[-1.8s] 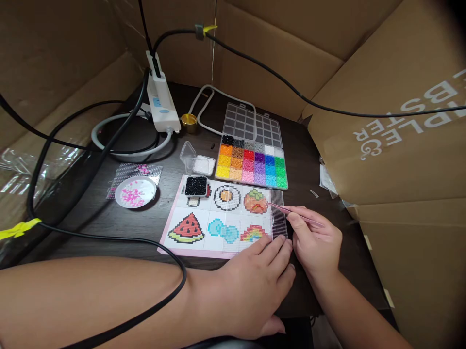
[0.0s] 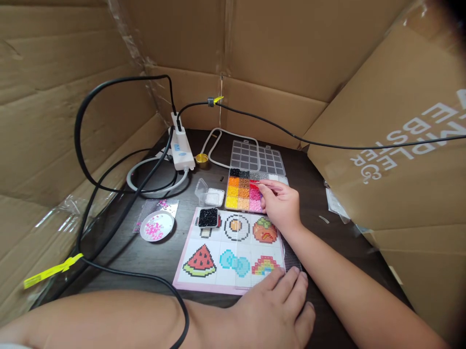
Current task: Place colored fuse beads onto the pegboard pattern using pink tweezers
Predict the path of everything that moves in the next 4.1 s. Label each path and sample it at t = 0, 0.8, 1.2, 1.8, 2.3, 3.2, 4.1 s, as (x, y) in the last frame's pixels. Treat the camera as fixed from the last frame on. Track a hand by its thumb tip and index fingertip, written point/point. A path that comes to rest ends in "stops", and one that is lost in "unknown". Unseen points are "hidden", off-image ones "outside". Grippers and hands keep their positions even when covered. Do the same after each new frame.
pink tweezers: (264, 186) (270, 187) (273, 187) (274, 187) (319, 216) (311, 249) (306, 250)
left hand: (309, 331)/(311, 302) outside/(313, 304) outside/(332, 337) outside/(325, 334) outside/(326, 335) outside/(324, 334) outside/(322, 332)
right hand: (259, 184)/(257, 183) (263, 183)/(262, 182) (265, 183)/(263, 182) (265, 183)/(264, 182) (312, 212)/(308, 208) (300, 245)/(293, 239) (293, 247)/(286, 240)

